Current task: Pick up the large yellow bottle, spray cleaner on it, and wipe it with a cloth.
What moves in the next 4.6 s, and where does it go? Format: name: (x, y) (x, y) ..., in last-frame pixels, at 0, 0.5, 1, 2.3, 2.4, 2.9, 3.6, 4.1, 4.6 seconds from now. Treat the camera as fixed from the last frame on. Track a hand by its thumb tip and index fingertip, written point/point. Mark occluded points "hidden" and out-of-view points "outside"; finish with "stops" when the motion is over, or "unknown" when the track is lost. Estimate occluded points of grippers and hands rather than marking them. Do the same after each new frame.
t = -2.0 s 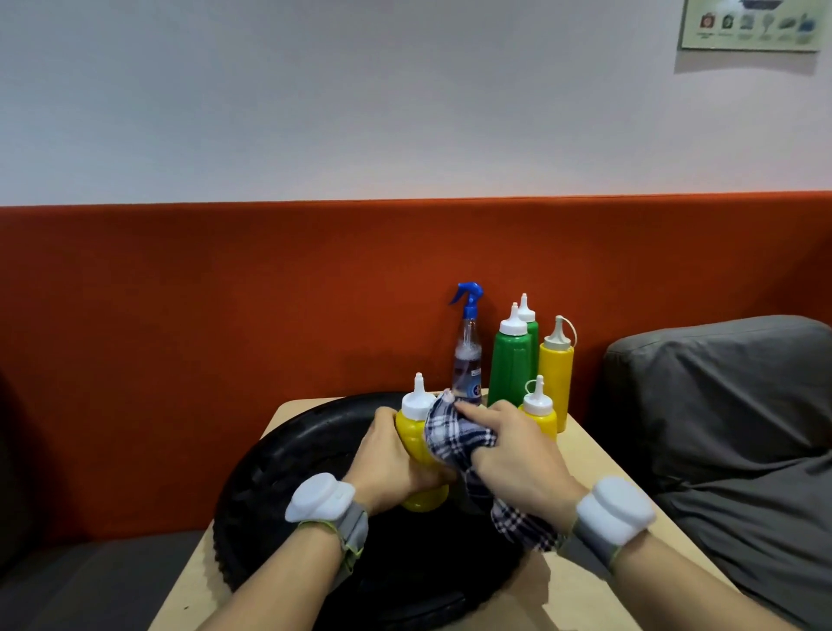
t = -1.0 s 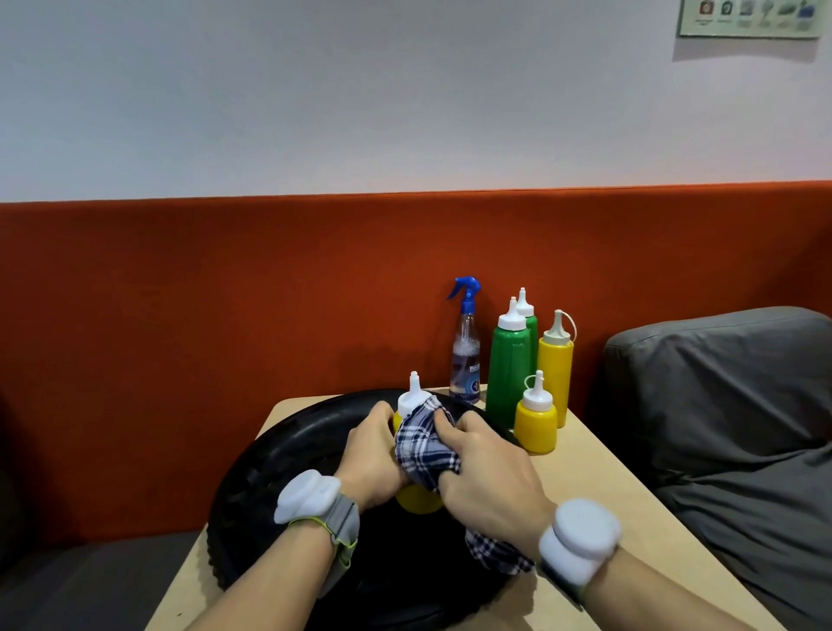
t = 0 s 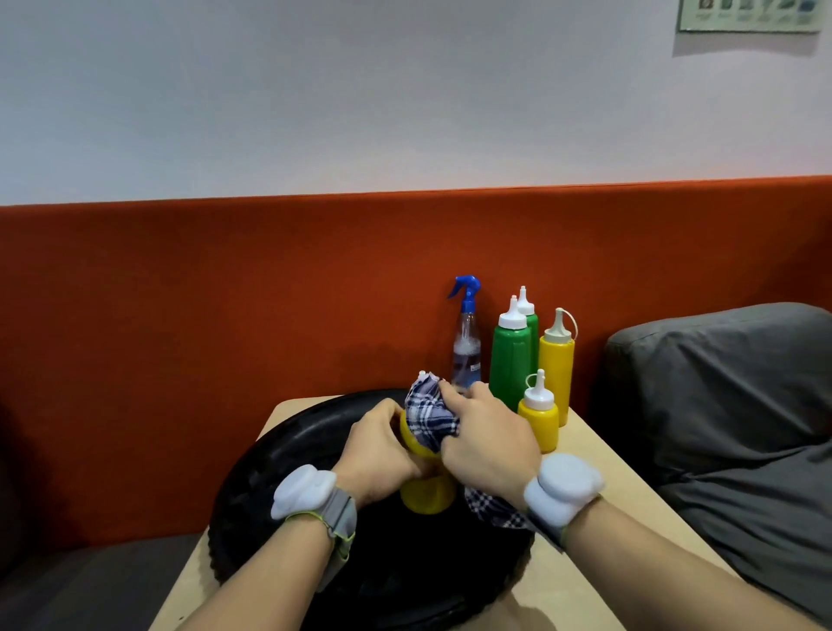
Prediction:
blue and white plaid cloth: (449, 436) (459, 453) (449, 439) (460, 448) (444, 446) (461, 464) (439, 433) (471, 456) (486, 471)
left hand: (442, 467)/(412, 433) (443, 458)/(409, 433) (442, 478)/(424, 422) (415, 483)/(414, 431) (417, 482)/(413, 437) (424, 476)/(399, 446) (440, 480)/(419, 427) (429, 488)/(416, 425) (413, 391)/(418, 382)
right hand: (441, 435)/(429, 374) (456, 445)/(441, 387) (444, 423)/(423, 374) (459, 430)/(432, 372) (442, 424)/(418, 368) (450, 443)/(424, 388) (433, 426)/(419, 368) (463, 441)/(430, 384) (442, 439)/(438, 405)

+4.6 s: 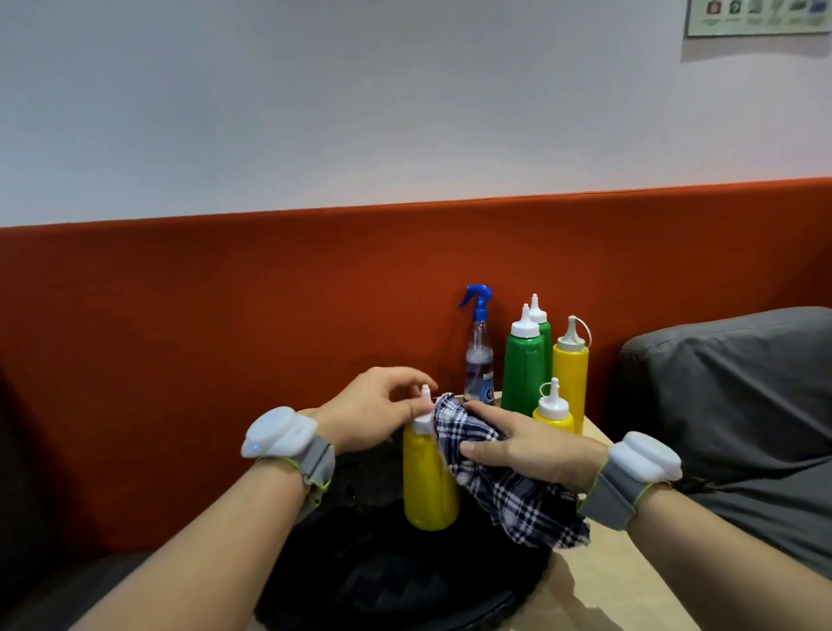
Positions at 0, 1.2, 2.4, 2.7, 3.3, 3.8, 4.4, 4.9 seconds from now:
large yellow squeeze bottle: (429, 470) (382, 451) (375, 447) (384, 453) (373, 451) (376, 437) (366, 446) (376, 436)
blue and white plaid cloth: (501, 481) (459, 493) (432, 488) (453, 472) (453, 484) (421, 478) (385, 471) (473, 484)
left hand: (426, 401)/(431, 392) (344, 393)/(337, 423) (360, 400)/(342, 423) (356, 385)/(339, 414) (339, 387)/(313, 417) (353, 389)/(335, 412) (338, 391)/(320, 422) (342, 349)/(321, 387)
right hand: (456, 450)/(451, 415) (420, 488)/(415, 445) (397, 486)/(390, 444) (411, 458)/(403, 413) (414, 483)/(404, 444) (384, 480)/(390, 432) (341, 474)/(353, 424) (435, 476)/(417, 431)

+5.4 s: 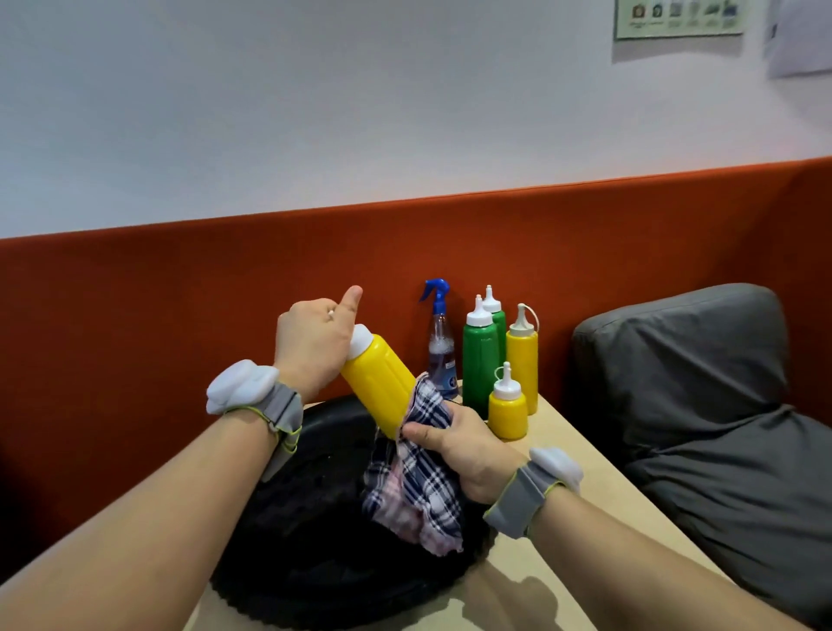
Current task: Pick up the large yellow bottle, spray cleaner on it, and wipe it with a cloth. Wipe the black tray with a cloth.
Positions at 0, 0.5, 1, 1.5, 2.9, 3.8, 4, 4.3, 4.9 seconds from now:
large yellow squeeze bottle: (381, 381) (390, 409) (382, 451) (452, 372) (553, 407) stops
blue and white plaid cloth: (416, 475) (542, 519) (535, 506) (564, 513) (567, 488) (348, 437) (324, 446) (293, 450) (281, 449)
round black tray: (348, 511) (348, 511) (348, 511) (348, 511) (348, 511) (366, 509) (369, 496) (373, 495) (366, 495)
left hand: (352, 284)/(333, 338) (388, 312)/(358, 357) (414, 420)/(378, 397) (481, 356)/(457, 332) (440, 349)/(440, 355) (241, 449)/(244, 455) (243, 445)/(248, 454) (243, 436)/(250, 439) (227, 426)/(239, 461)
right hand: (401, 438)/(400, 422) (494, 516)/(478, 445) (496, 512)/(483, 451) (529, 520)/(504, 461) (519, 471)/(499, 451) (303, 428)/(314, 395) (294, 455)/(292, 433) (260, 469)/(257, 449) (248, 467)/(244, 444)

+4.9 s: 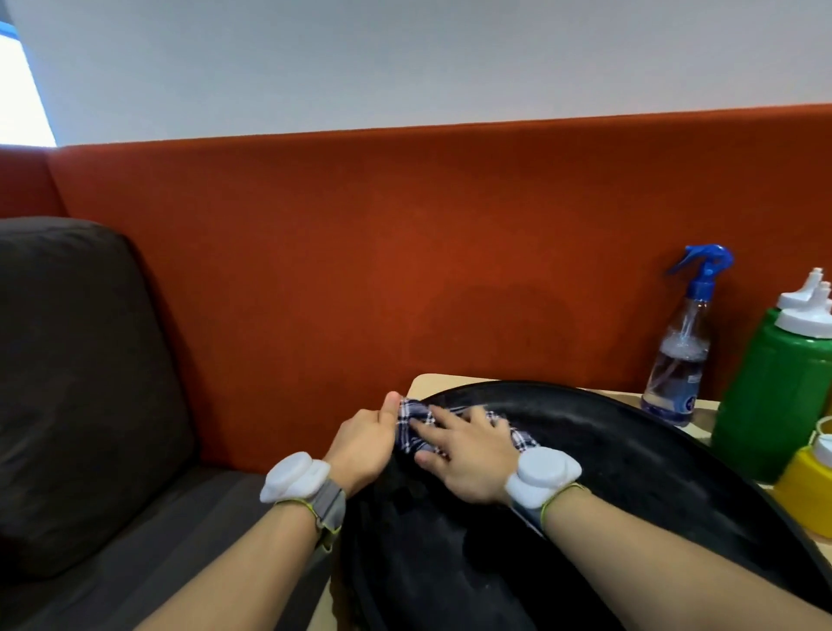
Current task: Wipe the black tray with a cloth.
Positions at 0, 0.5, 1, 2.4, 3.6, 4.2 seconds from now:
blue and white plaid cloth: (452, 436) (501, 432) (456, 439) (501, 430) (491, 492) (445, 477)
round black tray: (559, 536) (543, 562) (543, 560) (535, 593) (563, 602) (560, 590)
left hand: (395, 389)/(398, 432) (380, 420)/(382, 451) (362, 410)/(359, 443) (349, 451)/(345, 477) (351, 432)/(349, 459) (350, 418)/(346, 451)
right hand: (414, 449)/(407, 414) (475, 397)/(474, 383) (433, 402)/(426, 386) (475, 398)/(465, 382) (458, 432)/(442, 430) (418, 431)/(400, 427)

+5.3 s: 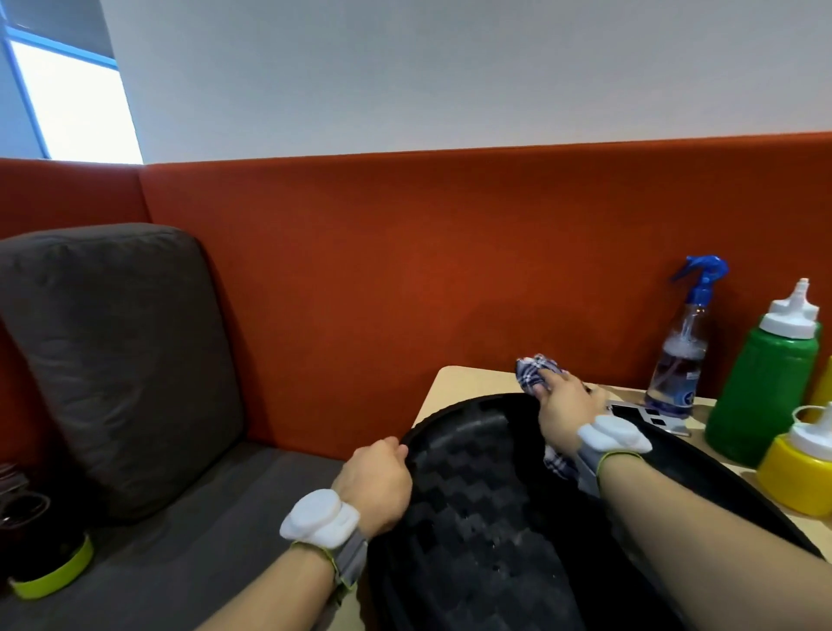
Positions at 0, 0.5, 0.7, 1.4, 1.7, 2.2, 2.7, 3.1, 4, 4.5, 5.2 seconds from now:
blue and white plaid cloth: (549, 410) (465, 439) (545, 430) (533, 438) (449, 510) (497, 427) (540, 425) (493, 510) (558, 441) (549, 437) (540, 440)
round black tray: (572, 543) (564, 536) (567, 542) (589, 580) (583, 572) (553, 545) (579, 583) (584, 583) (577, 574) (559, 556) (571, 586)
left hand: (402, 437)/(399, 463) (411, 422)/(402, 440) (403, 440)/(401, 450) (402, 441)/(404, 445) (403, 426)/(413, 426) (396, 439)/(403, 450) (395, 460)/(401, 456) (397, 423)/(404, 425) (404, 450)/(407, 447) (401, 423)/(391, 430) (385, 441)/(387, 450)
right hand: (533, 390)/(530, 382) (450, 408)/(434, 402) (518, 415)/(515, 398) (506, 438)/(503, 422) (449, 507)/(419, 494) (466, 417)/(457, 393) (525, 425)/(510, 399) (506, 481)/(456, 462) (535, 412)/(528, 397) (534, 397)/(515, 394) (529, 399)/(510, 389)

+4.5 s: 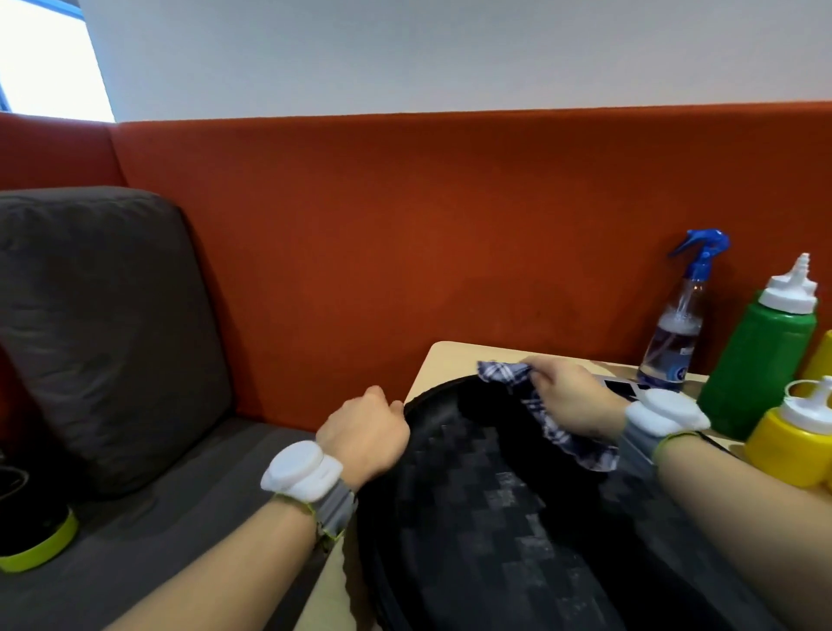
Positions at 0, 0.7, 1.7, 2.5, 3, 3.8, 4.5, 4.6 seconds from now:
blue and white plaid cloth: (543, 411) (534, 414) (642, 553) (555, 483) (558, 508) (647, 550) (627, 506) (670, 505)
round black tray: (566, 527) (578, 557) (662, 588) (644, 553) stops
left hand: (394, 396)/(384, 404) (378, 415)/(380, 424) (469, 443)/(460, 412) (477, 492)/(478, 417) (479, 486)/(474, 412) (480, 491)/(478, 415) (470, 480)/(463, 407) (474, 483)/(468, 418)
right hand: (530, 371)/(510, 368) (525, 373)/(505, 363) (642, 593)/(598, 530) (541, 514)/(510, 477) (533, 525)/(505, 485) (665, 566)/(606, 537) (659, 485)/(594, 475) (689, 476)/(624, 458)

